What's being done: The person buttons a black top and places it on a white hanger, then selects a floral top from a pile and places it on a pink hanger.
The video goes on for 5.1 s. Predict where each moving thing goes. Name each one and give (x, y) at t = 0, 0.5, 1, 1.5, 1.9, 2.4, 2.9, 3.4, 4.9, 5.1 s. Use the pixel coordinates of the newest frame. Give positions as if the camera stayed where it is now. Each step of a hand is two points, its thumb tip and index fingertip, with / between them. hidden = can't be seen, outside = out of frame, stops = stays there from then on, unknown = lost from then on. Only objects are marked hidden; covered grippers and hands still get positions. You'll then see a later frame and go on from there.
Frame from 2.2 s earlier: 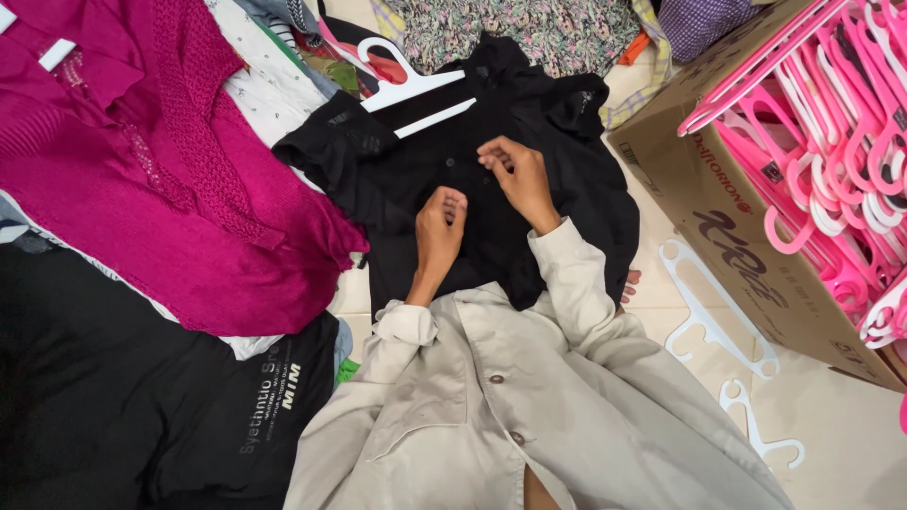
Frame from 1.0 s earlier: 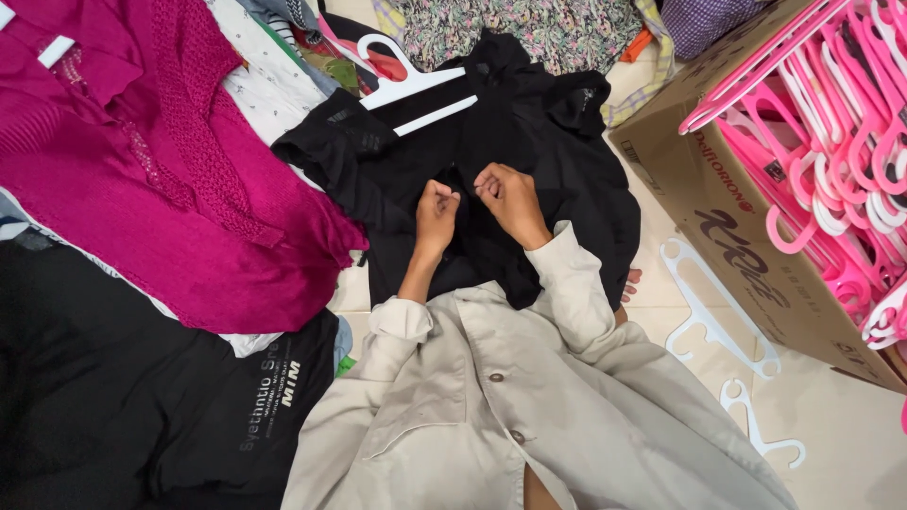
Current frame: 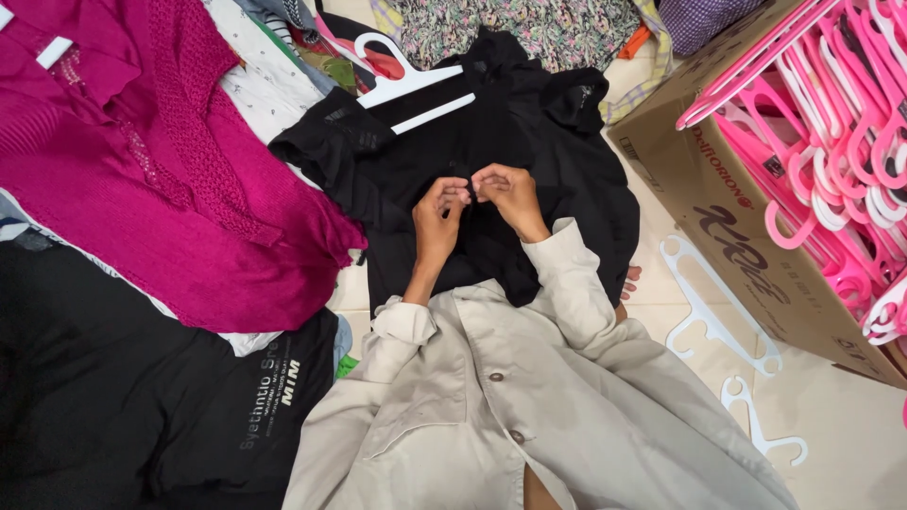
left hand: (463, 195)/(464, 182) (469, 194)/(466, 183) (465, 189)/(464, 173) (496, 225)/(474, 222) (488, 216)/(474, 219) (482, 218)/(476, 217) (467, 208)/(464, 199) (468, 204)/(472, 195) (473, 180)/(472, 160) (481, 194)/(474, 182)
right hand: (474, 187)/(470, 179) (470, 187)/(466, 178) (476, 175)/(469, 175) (502, 180)/(495, 174) (499, 205)/(501, 201) (500, 205)/(500, 202) (486, 200)/(482, 193) (484, 202)/(481, 195) (488, 166)/(488, 159) (495, 163)/(490, 155)

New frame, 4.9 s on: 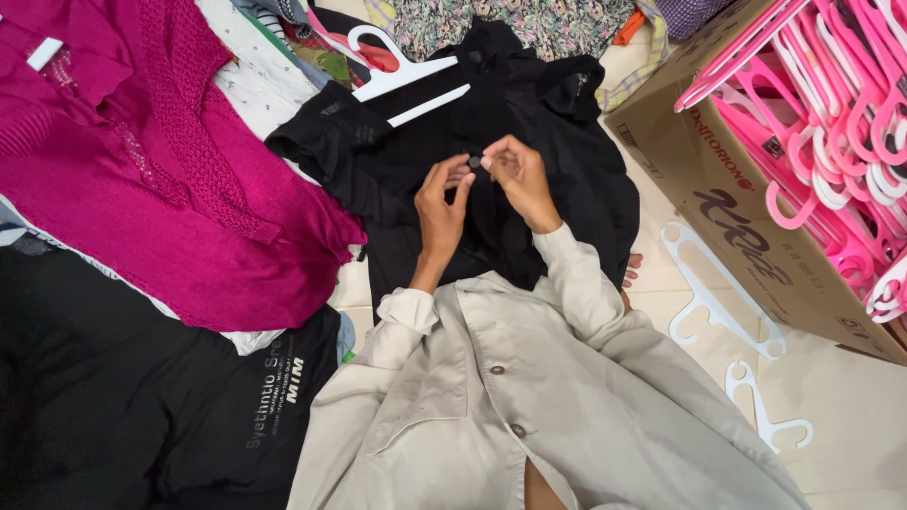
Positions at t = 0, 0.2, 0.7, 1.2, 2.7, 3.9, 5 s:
left hand: (470, 174)/(468, 154) (478, 188)/(470, 176) (497, 221)/(481, 236) (460, 192)/(455, 185) (465, 187)/(474, 182) (464, 190)/(460, 187) (472, 194)/(477, 192)
right hand: (484, 160)/(484, 152) (491, 156)/(486, 148) (505, 207)/(505, 196) (499, 177)/(501, 169) (483, 186)/(483, 178) stops

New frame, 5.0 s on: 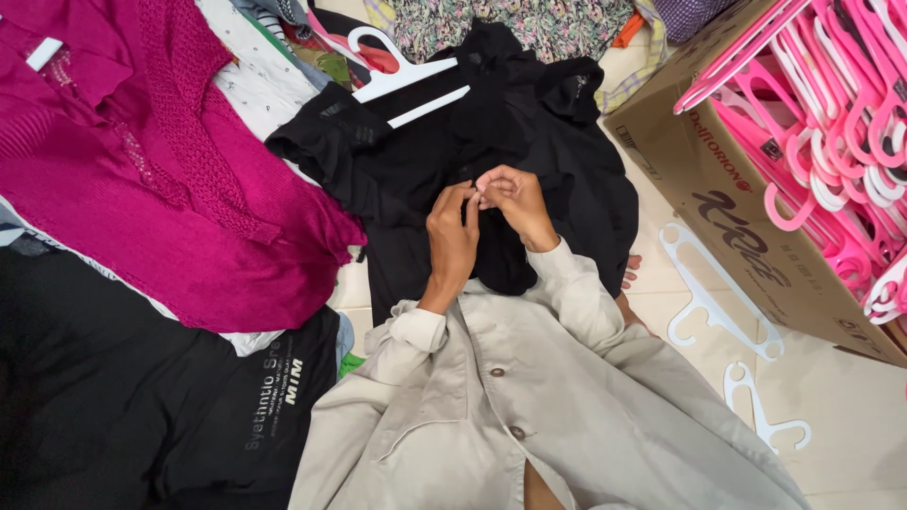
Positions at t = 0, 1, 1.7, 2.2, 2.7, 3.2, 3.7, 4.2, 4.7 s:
left hand: (472, 198)/(477, 195) (475, 195)/(471, 185) (475, 183)/(470, 178) (471, 186)/(460, 175) (448, 193)/(444, 190) (444, 229)/(440, 222) (462, 207)/(458, 194) stops
right hand: (480, 189)/(475, 182) (477, 188)/(472, 180) (483, 175)/(478, 174) (482, 174)/(480, 170) (493, 199)/(490, 197) (485, 218)/(486, 212) (479, 207)/(478, 194) stops

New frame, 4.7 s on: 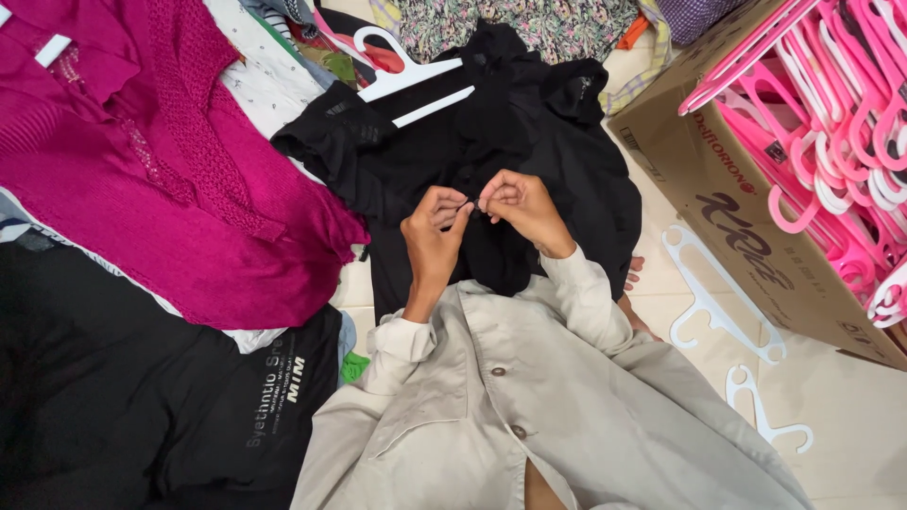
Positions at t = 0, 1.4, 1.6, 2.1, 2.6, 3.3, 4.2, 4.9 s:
black button-up top: (461, 154) (462, 151) (461, 151) (460, 151) (461, 152) (459, 155) (460, 169) (471, 170)
white plastic hanger: (410, 76) (410, 76) (410, 76) (410, 76) (410, 76) (409, 76) (441, 86) (436, 79)
left hand: (470, 206)/(462, 199) (480, 194)/(474, 195) (485, 191)/(477, 194) (480, 190)/(469, 190) (491, 197)/(477, 193) (359, 101)/(325, 95) (364, 131)/(353, 120) (350, 126)/(343, 116)
right hand: (485, 208)/(480, 197) (480, 193)/(481, 181) (485, 184)/(482, 177) (485, 179)/(476, 178) (489, 185)/(483, 181) (492, 193)/(490, 184) (522, 67)/(510, 48) (552, 56)/(551, 30)

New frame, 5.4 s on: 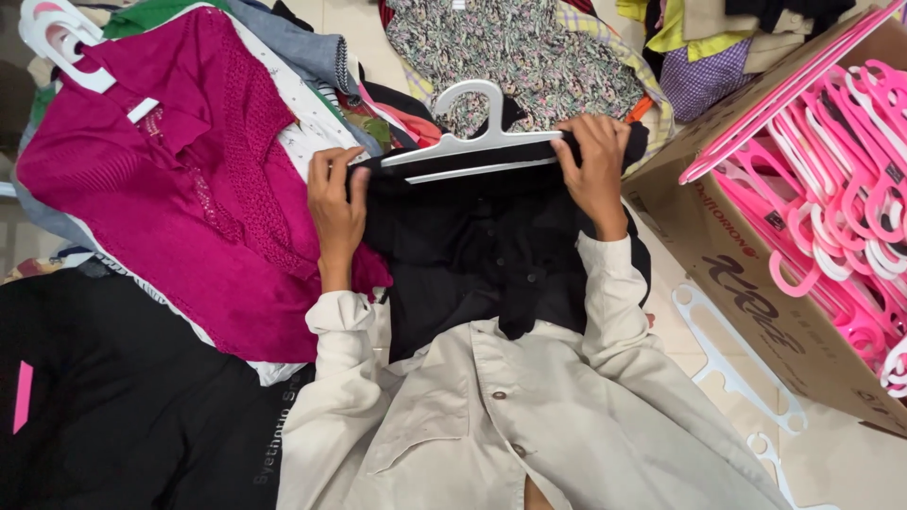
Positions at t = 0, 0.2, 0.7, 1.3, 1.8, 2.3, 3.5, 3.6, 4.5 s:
black button-up top: (489, 227) (484, 226) (480, 232) (478, 226) (448, 150) (394, 137) (343, 157) (345, 154) (352, 161)
white plastic hanger: (479, 143) (479, 140) (473, 151) (474, 146) (393, 80) (226, 35) (223, 59) (233, 59) (252, 66)
left hand: (362, 165)/(362, 152) (325, 173)/(336, 167) (298, 167)/(312, 163) (381, 177)/(368, 170) (285, 155)/(273, 150) (191, 138)/(180, 138) (192, 169)/(186, 178) (201, 169)/(194, 178) (214, 171)/(205, 182)
right hand: (552, 137)/(556, 134) (557, 138)/(559, 136) (546, 151)/(543, 148) (535, 138)/(536, 134) (510, 170)/(526, 129) (543, 131)/(554, 107) (432, 174)/(430, 153) (436, 172)/(437, 147) (467, 217)/(464, 179)

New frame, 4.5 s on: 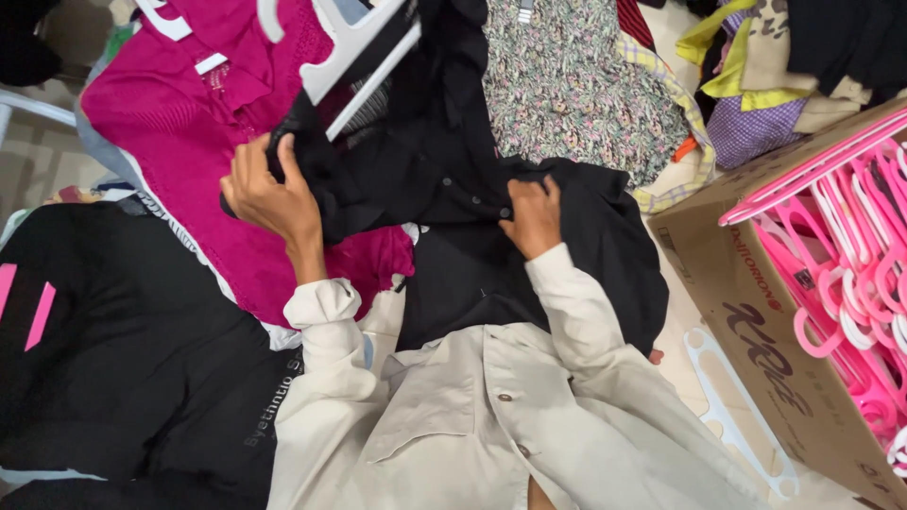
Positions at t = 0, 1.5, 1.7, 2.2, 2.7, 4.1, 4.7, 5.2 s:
black button-up top: (411, 149) (246, 102) (236, 89) (254, 99) (240, 85) (236, 143) (237, 127) (237, 127)
white plastic hanger: (354, 40) outside outside outside (191, 8) stops
floral top: (574, 88) (574, 88) (574, 88) (574, 88) (574, 88) (574, 88) (574, 88) (547, 71)
left hand: (290, 132)/(278, 142) (103, 55)/(73, 37) (102, 44)/(74, 32) (131, 51)/(102, 35) (188, 82)/(174, 68) (335, 209)/(306, 188) (507, 140)/(506, 124) (487, 127)/(488, 131)
right hand: (504, 224)/(508, 186) (272, 30)/outside (259, 23)/outside (275, 56)/(270, 15) (262, 53)/(258, 25) (426, 180)/(421, 163) (564, 153)/(565, 138) (570, 161)/(583, 149)

